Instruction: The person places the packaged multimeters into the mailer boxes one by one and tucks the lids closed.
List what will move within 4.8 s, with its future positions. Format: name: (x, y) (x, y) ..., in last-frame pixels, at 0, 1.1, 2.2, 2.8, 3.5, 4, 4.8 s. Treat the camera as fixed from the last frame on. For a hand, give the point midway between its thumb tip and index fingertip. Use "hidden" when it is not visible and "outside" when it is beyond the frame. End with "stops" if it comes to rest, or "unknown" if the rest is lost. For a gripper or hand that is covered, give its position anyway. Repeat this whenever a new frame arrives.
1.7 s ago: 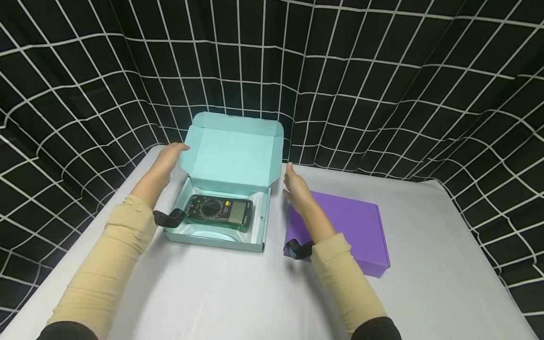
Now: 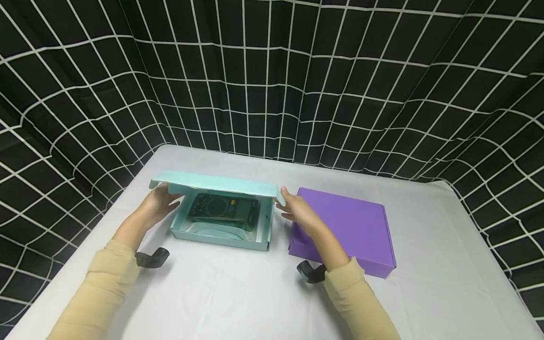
teal mailer box: (221, 203) (223, 208) (223, 213) stops
left hand: (182, 177) (171, 185) (169, 224) (168, 229) (169, 234) (172, 235) (180, 233)
right hand: (286, 190) (281, 206) (274, 245) (271, 246) (270, 250) (270, 252) (272, 244)

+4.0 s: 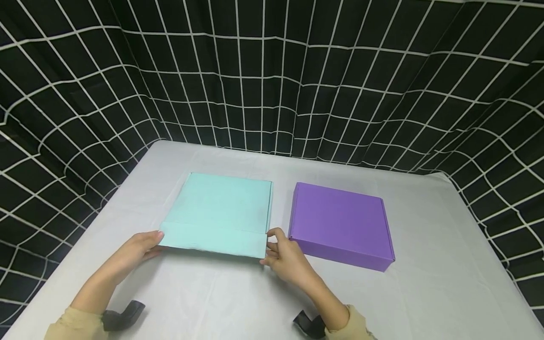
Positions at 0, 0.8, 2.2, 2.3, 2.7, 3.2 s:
left hand: (168, 233) (176, 231) stops

